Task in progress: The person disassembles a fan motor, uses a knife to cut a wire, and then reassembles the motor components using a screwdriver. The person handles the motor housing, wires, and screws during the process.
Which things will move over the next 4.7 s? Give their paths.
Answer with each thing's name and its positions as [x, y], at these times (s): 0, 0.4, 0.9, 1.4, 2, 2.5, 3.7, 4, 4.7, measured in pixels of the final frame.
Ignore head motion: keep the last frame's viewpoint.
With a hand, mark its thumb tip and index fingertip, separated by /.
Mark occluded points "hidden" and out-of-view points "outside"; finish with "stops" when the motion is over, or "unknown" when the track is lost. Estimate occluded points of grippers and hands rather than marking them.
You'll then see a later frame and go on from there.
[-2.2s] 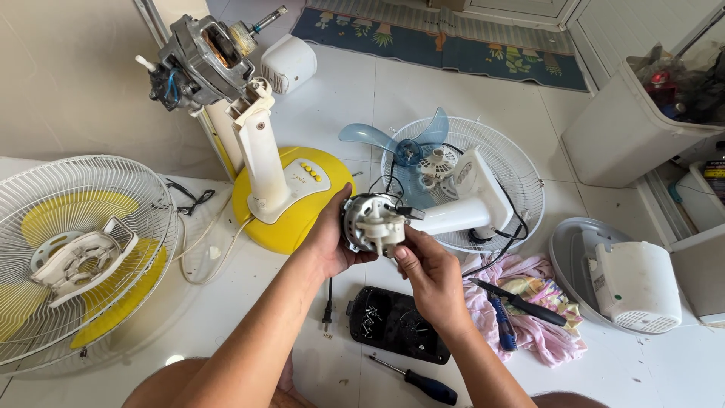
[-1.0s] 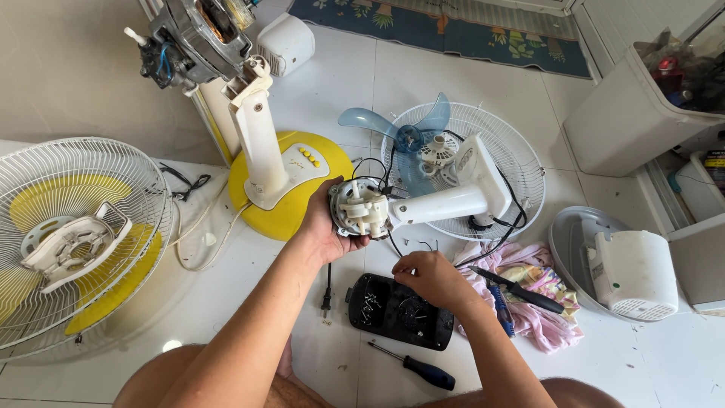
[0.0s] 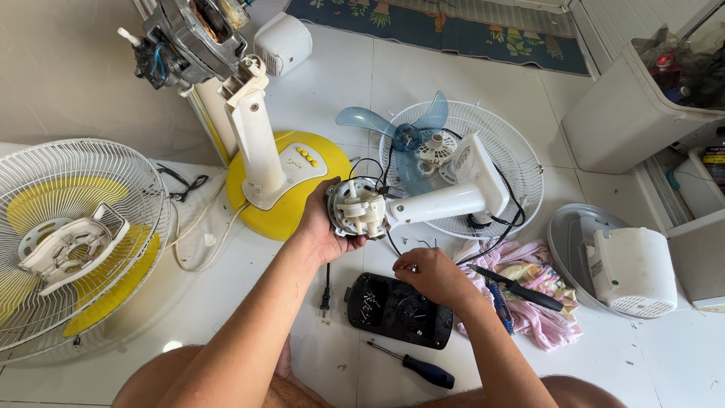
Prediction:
fan motor with white gearbox: [358, 207] [358, 208] [358, 208] [359, 208] [363, 218] [369, 223] [371, 221] [370, 218] [363, 211]
left hand: [332, 178]/[365, 192] [333, 178]/[364, 192] [333, 179]/[364, 193] [334, 179]/[366, 193] [345, 180]/[376, 197] [353, 185]/[384, 203] [354, 190]/[384, 209] [350, 190]/[381, 206] [337, 186]/[371, 199]
right hand: [398, 274]/[398, 268] [386, 289]/[384, 284] [371, 314]/[366, 315] [376, 307]/[374, 306] [400, 240]/[397, 233] [399, 235]/[395, 233] [401, 229]/[402, 235] [399, 228]/[398, 230] [378, 289]/[373, 285]

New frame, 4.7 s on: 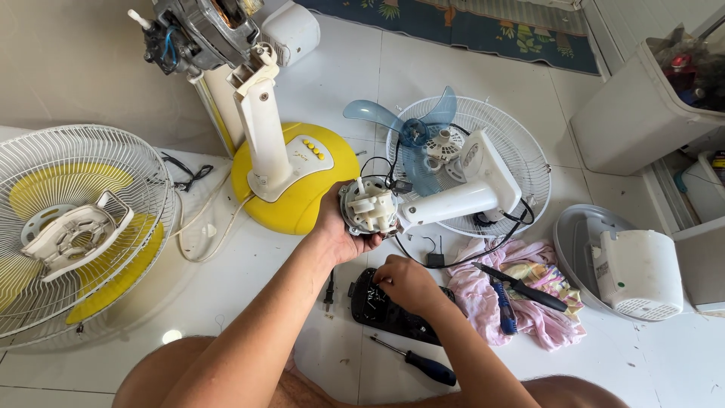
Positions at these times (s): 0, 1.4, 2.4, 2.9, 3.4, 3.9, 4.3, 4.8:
right hand: [381, 285]/[376, 281] [385, 291]/[376, 289] [369, 317]/[367, 314] [372, 302]/[370, 298] [359, 314]/[362, 309] [365, 315]/[365, 315] [412, 248]/[416, 248] [426, 241]/[426, 238]

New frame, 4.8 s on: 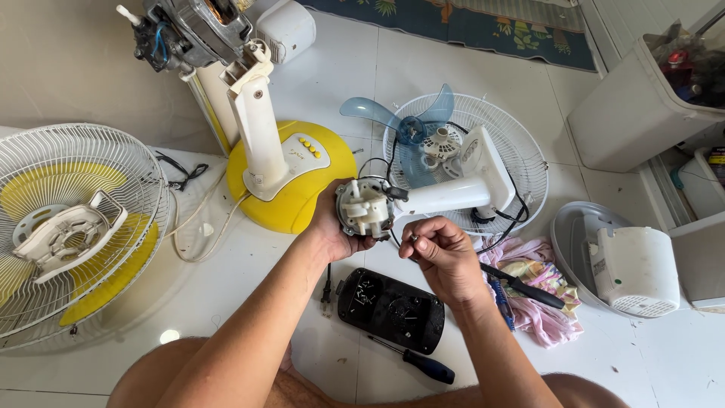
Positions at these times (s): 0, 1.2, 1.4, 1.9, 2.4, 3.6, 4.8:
fan motor with white gearbox: [366, 207] [380, 217] [379, 216] [381, 216] [376, 212] [369, 208] [371, 204]
small metal screw: [413, 238] [385, 194] [384, 193] [386, 192] hidden hidden hidden
left hand: [342, 178]/[379, 195] [365, 182]/[388, 201] [364, 182]/[388, 202] [363, 184]/[387, 203] [361, 183]/[388, 201] [344, 184]/[376, 198] [337, 185]/[369, 183]
right hand: [421, 240]/[422, 236] [389, 200]/[386, 191] [388, 198]/[386, 189] [390, 199]/[390, 190] [394, 175]/[391, 175] [355, 313]/[361, 309] [378, 226]/[381, 236]

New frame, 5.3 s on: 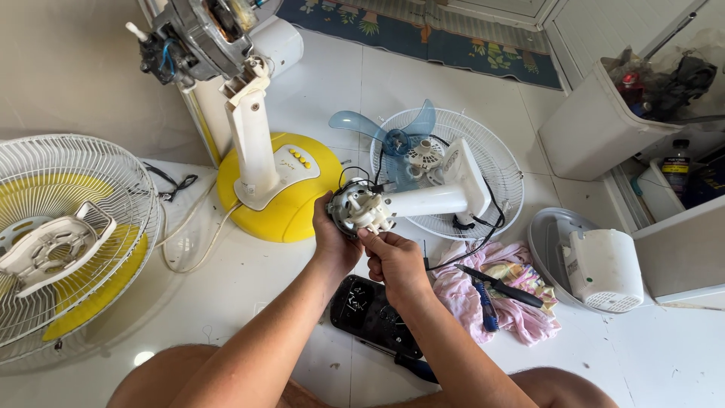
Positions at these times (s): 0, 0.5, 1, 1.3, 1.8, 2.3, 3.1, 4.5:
dark blue-handled screwdriver: [407, 363] [407, 363] [408, 363] [432, 309] [419, 224] [407, 223] [405, 224] [432, 229]
right hand: [364, 231]/[368, 243] [422, 292]/[429, 293] [431, 375]/[434, 363] [447, 322]/[451, 308] [450, 245]/[453, 214] [437, 242]/[440, 211] [434, 244]/[431, 210] [438, 240]/[462, 216]

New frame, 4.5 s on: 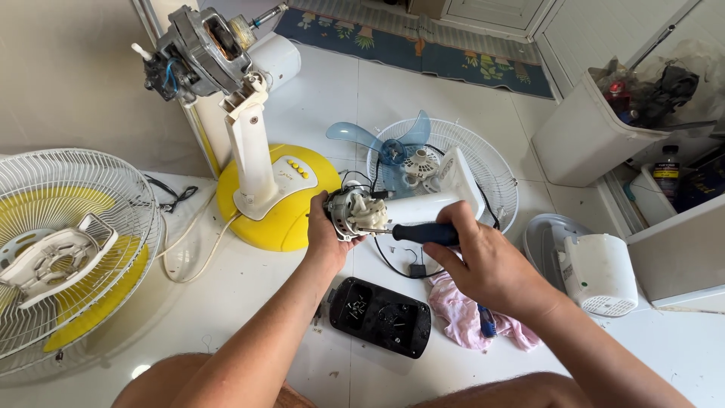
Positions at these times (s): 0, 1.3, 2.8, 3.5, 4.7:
right hand: [424, 244]/[447, 219] [431, 254]/[458, 242] [438, 245]/[444, 224] [416, 245]/[425, 226] [443, 226]/[459, 238]

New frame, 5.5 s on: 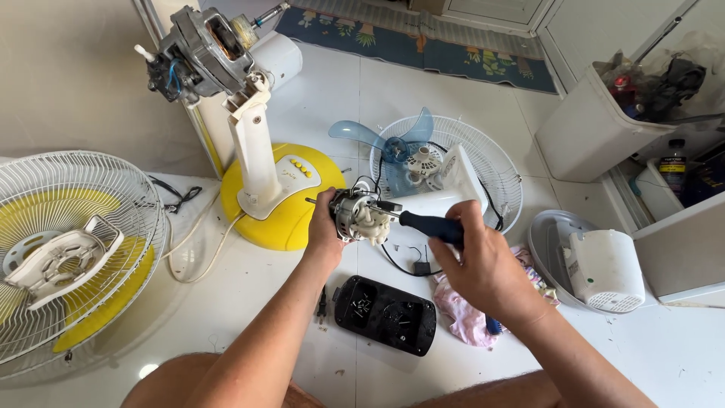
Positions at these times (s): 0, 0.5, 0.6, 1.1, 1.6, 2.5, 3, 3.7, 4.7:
fan motor with white gearbox: [360, 215] [364, 216] [365, 216] [363, 229] [362, 228] [365, 230] [347, 223] [350, 226] [347, 213]
dark blue-handled screwdriver: [416, 221] [415, 231] [419, 232] [419, 250] [418, 252] [421, 260] [440, 233] [422, 247] [421, 221]
left hand: [328, 190]/[346, 194] [335, 189]/[354, 196] [338, 189]/[357, 197] [348, 196]/[359, 203] [346, 193]/[359, 202] [350, 198]/[363, 205] [330, 191]/[359, 201] [333, 194]/[364, 205] [325, 185]/[354, 193]
right hand: [428, 240]/[454, 218] [421, 250]/[427, 228] [425, 244]/[431, 233] [417, 266]/[431, 261] [417, 265]/[428, 256] [428, 255]/[427, 277] [452, 241]/[455, 239] [430, 260]/[432, 245] [439, 236]/[447, 218]

